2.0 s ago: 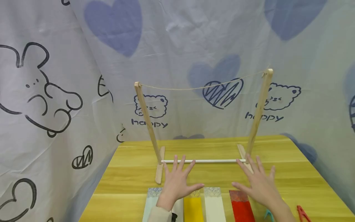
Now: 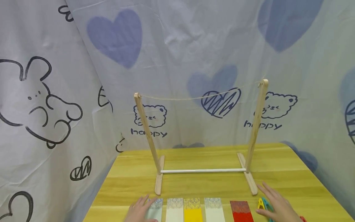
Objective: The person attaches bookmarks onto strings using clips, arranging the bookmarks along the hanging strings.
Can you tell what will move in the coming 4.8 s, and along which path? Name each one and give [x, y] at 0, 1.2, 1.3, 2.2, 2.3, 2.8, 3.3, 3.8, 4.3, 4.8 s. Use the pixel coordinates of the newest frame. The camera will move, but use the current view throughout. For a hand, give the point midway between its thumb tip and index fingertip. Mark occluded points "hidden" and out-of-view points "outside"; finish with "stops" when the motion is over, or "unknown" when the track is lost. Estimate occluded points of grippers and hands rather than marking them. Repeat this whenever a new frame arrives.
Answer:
left hand: [157, 203] [157, 208] [157, 209] [158, 210] [158, 209] [157, 207] [157, 206] [156, 207] stops
right hand: [251, 192] [253, 195] [253, 195] [253, 202] [253, 202] [254, 201] [253, 201] [253, 201] [253, 199] [256, 197]

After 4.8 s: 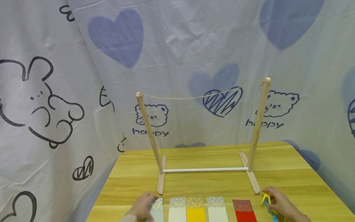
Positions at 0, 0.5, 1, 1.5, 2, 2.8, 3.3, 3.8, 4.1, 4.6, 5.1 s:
pale blue-green bookmark: [157, 213] [154, 214] [153, 212] [149, 211] [155, 208] [164, 197] [166, 183] [168, 170] [167, 162] [166, 150] [165, 140]
yellow clothespin: [266, 199] [266, 196] [266, 195] [263, 194] [261, 190] [246, 180] [235, 162] [229, 144] [223, 131] [212, 110] [197, 98]
left hand: [157, 204] [153, 198] [150, 192] [148, 189] [152, 183] [158, 168] [158, 155] [160, 145] [159, 138] [156, 128] [154, 118]
right hand: [258, 195] [258, 193] [257, 193] [257, 193] [251, 185] [243, 175] [233, 159] [227, 141] [222, 129] [212, 109] [197, 97]

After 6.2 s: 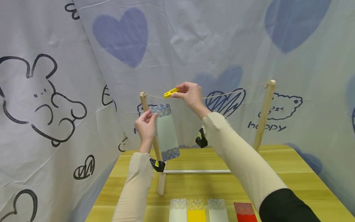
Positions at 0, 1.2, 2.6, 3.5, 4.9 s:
pale blue-green bookmark: [166, 133] [166, 129] [165, 127] [165, 127] [169, 125]
yellow clothespin: [171, 93] [170, 98] [168, 99] [165, 102] [165, 102]
left hand: [154, 111] [157, 107] [158, 105] [158, 109] [162, 128]
right hand: [173, 92] [172, 97] [171, 96] [170, 97] [230, 117]

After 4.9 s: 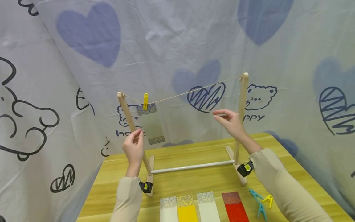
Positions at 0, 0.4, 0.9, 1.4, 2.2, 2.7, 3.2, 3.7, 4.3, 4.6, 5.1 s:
light blue clothespin: [256, 195] [256, 195] [256, 195] [256, 195] [256, 195] [256, 195] [256, 195] [255, 194] [255, 196] [255, 194] [254, 188]
left hand: [143, 130] [146, 143] [152, 159] [162, 176] [169, 205] [170, 208] [170, 207] [170, 205] [168, 204] [169, 203] [167, 199]
right hand: [211, 114] [225, 127] [234, 148] [244, 168] [250, 187] [251, 191] [250, 192] [251, 191] [252, 191] [251, 188] [250, 182]

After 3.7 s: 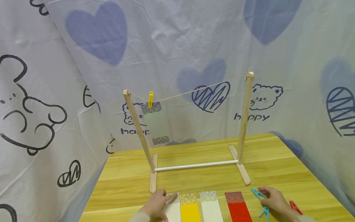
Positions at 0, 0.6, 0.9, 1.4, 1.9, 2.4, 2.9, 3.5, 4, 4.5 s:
cream bookmark: [174, 212] [174, 211] [174, 211] [172, 209] [168, 206] [166, 197] [171, 186] [177, 165] [178, 149] [178, 139]
light blue clothespin: [258, 194] [259, 196] [258, 194] [258, 188] [255, 178] [255, 167] [252, 158] [241, 142] [227, 123] [207, 102]
left hand: [173, 202] [171, 201] [172, 201] [170, 197] [166, 187] [162, 173] [166, 159] [167, 143] [167, 130] [166, 121]
right hand: [254, 191] [255, 192] [255, 188] [253, 183] [253, 174] [254, 164] [252, 154] [243, 141] [228, 122] [209, 102]

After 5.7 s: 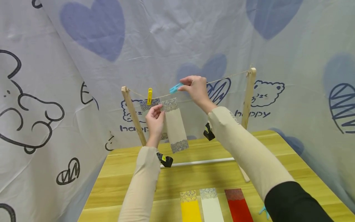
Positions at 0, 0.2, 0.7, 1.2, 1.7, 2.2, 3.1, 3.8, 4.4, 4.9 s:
light blue clothespin: [176, 88] [176, 89] [175, 91] [173, 96] [172, 90] [171, 93] stops
right hand: [178, 86] [177, 86] [176, 88] [174, 92] [173, 87] [172, 90] [173, 94] stops

